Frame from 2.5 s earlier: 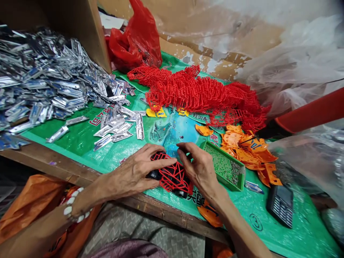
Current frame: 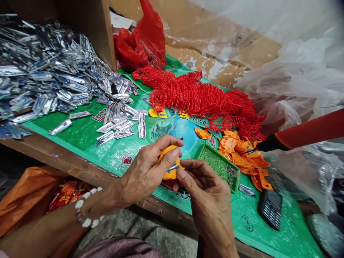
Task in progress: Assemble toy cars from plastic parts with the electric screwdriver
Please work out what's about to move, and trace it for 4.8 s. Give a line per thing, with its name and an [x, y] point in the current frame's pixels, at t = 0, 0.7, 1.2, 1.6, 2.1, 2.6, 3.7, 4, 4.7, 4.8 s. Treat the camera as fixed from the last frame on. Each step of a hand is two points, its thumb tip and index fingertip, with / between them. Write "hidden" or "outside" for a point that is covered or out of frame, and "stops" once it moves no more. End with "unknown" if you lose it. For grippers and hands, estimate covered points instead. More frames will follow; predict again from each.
red plastic roll cage: [171, 183] [185, 166] [173, 174] [173, 174] [173, 174] [170, 172] [172, 178] [172, 169] [168, 171] [168, 173]
black toy car chassis: hidden hidden [175, 179] [174, 179] [173, 180] [169, 177] [165, 184] [168, 180] [167, 175] hidden
orange car hood piece: [170, 163] [173, 170] [160, 163] [160, 167] [161, 168] [158, 168] [181, 154] [190, 162] [199, 175] [197, 175]
left hand: [180, 150]/[183, 151] [173, 179]/[182, 154] [156, 169]/[169, 156] [154, 173]/[169, 161] [161, 179]/[171, 162] [156, 179]/[170, 156] [174, 159]/[178, 150] [178, 182]/[184, 161] [172, 181]/[187, 168] [171, 181]/[186, 169]
right hand: [177, 169]/[178, 165] [175, 177]/[174, 173] [183, 175]/[182, 163] [180, 175]/[178, 163] [180, 174]/[177, 164] [166, 180]/[172, 157] [168, 175]/[174, 157] [183, 184]/[177, 162] [193, 174]/[186, 176] [193, 175]/[187, 177]

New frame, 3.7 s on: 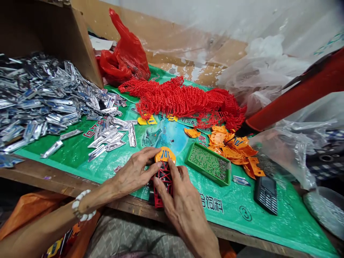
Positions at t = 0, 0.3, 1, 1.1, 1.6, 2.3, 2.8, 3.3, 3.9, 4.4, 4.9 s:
red plastic roll cage: [163, 181] [162, 171] [159, 175] [160, 177] [162, 177] [166, 178] [171, 179] [178, 179] stops
black toy car chassis: [157, 188] [160, 183] [158, 178] hidden hidden hidden hidden hidden hidden hidden hidden
orange car hood piece: [165, 156] [173, 162] [176, 172] [176, 173] [177, 175] [178, 175] [184, 176] [190, 176] stops
red electric screwdriver: [306, 87] [306, 87] [306, 87] [306, 87] [306, 87] [306, 87] outside [317, 94] [282, 107] [283, 107] [279, 109]
left hand: [162, 162]/[166, 152] [170, 183]/[175, 162] [164, 183]/[177, 169] [163, 184]/[176, 170] [174, 186]/[176, 174] [175, 184]/[180, 174] [177, 183]/[184, 176] [182, 183]/[187, 176] stops
right hand: [158, 178]/[164, 160] [173, 184]/[167, 164] [180, 172]/[176, 176] [179, 173]/[177, 177] [181, 173]/[182, 185] [282, 123]/[322, 116] [276, 98]/[284, 99] [252, 109]/[254, 109] [231, 118]/[233, 122] [233, 117]/[237, 119] [230, 118]/[232, 121]

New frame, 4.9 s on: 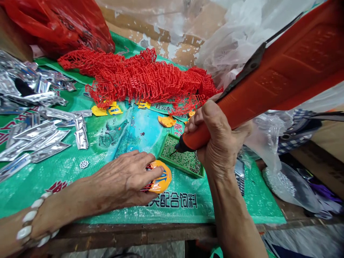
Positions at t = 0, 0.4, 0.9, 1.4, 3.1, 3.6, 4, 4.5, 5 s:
red electric screwdriver: [271, 80] [281, 93] [274, 139] hidden [260, 96] [249, 90] [249, 88] [249, 122] hidden
left hand: [153, 186]/[155, 179] [155, 190]/[157, 176] [154, 192]/[163, 171] [153, 190]/[161, 172] [153, 188]/[158, 174] [153, 187]/[157, 178] [152, 186]/[158, 176] [154, 192]/[159, 159] [154, 192]/[160, 160]
right hand: [201, 101]/[205, 105] [231, 82]/[233, 87] [256, 91]/[255, 110] unknown

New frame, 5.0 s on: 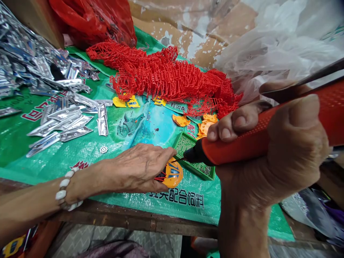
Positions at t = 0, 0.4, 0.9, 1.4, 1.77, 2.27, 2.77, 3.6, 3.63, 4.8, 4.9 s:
red electric screwdriver: [290, 125] hidden [303, 93] [293, 93] [296, 88] [310, 133] [317, 165] hidden hidden hidden hidden
left hand: [165, 186]/[174, 156] [164, 184]/[170, 162] [163, 186]/[167, 171] [164, 183]/[164, 175] [163, 183]/[165, 174] [163, 186]/[165, 172] [166, 186]/[167, 174] [166, 185]/[167, 172] [166, 185]/[167, 172] [161, 187]/[172, 150] [161, 189]/[172, 149]

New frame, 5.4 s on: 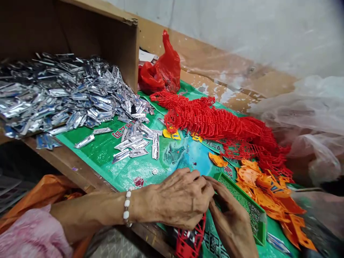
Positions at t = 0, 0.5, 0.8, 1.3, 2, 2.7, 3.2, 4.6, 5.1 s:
red plastic roll cage: [191, 237] [215, 232] [211, 227] [209, 223] [209, 222] [208, 219] [203, 215] [198, 210] [199, 211]
black toy car chassis: [183, 239] [210, 238] [209, 236] [210, 236] [213, 235] [210, 231] [210, 235] [198, 215] [198, 214]
orange car hood piece: [196, 195] [182, 180] hidden hidden hidden [187, 208] [189, 203] hidden hidden
yellow car roof piece: [175, 134] [175, 134] [174, 134] [198, 159] [223, 212] [243, 226] [214, 217] [213, 215] [213, 215]
left hand: [206, 209]/[207, 197] [209, 240]/[206, 217] [206, 240]/[206, 210] [201, 238]/[200, 206] [203, 232]/[220, 190] [194, 237]/[219, 185] [202, 236]/[215, 197] [205, 228]/[214, 201] [205, 229]/[215, 202]
right hand: [204, 193]/[200, 182] [181, 144]/[181, 142] [171, 137]/[174, 133] [196, 157]/[196, 158] [223, 206]/[219, 204] [244, 219]/[239, 215] [215, 211]/[213, 210] [214, 230]/[214, 219] [217, 228]/[214, 217]

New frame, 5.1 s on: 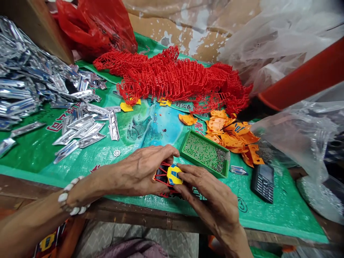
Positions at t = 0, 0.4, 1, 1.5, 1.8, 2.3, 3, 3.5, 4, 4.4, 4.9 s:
red plastic roll cage: [163, 176] [163, 176] [161, 176] [160, 177] [176, 183] [180, 182] [179, 180] [188, 177] stops
black toy car chassis: [163, 178] [163, 180] [160, 178] [160, 179] [183, 186] [184, 185] [183, 189] [191, 184] stops
orange car hood piece: hidden hidden hidden hidden hidden [153, 182] [152, 181] [161, 177] [161, 179] [161, 180] hidden
red electric screwdriver: [309, 79] [309, 79] [309, 79] [309, 79] [309, 79] [309, 79] hidden hidden outside [339, 61] hidden
left hand: [171, 188]/[178, 161] [171, 188]/[177, 164] [167, 185]/[176, 164] [169, 185]/[176, 171] [175, 189]/[174, 181] [173, 194]/[171, 180] [168, 184]/[171, 181] [179, 180]/[178, 175] [177, 182]/[176, 178] [177, 182]/[175, 178] [179, 185]/[177, 178]
right hand: [180, 184]/[175, 176] [178, 185]/[174, 173] [176, 186]/[171, 175] [174, 185]/[170, 179] [172, 184]/[179, 174] [181, 186]/[192, 155] [332, 54]/outside [272, 86]/[280, 88] [242, 92]/[240, 106] [237, 94]/[240, 93] [297, 75]/[295, 77]

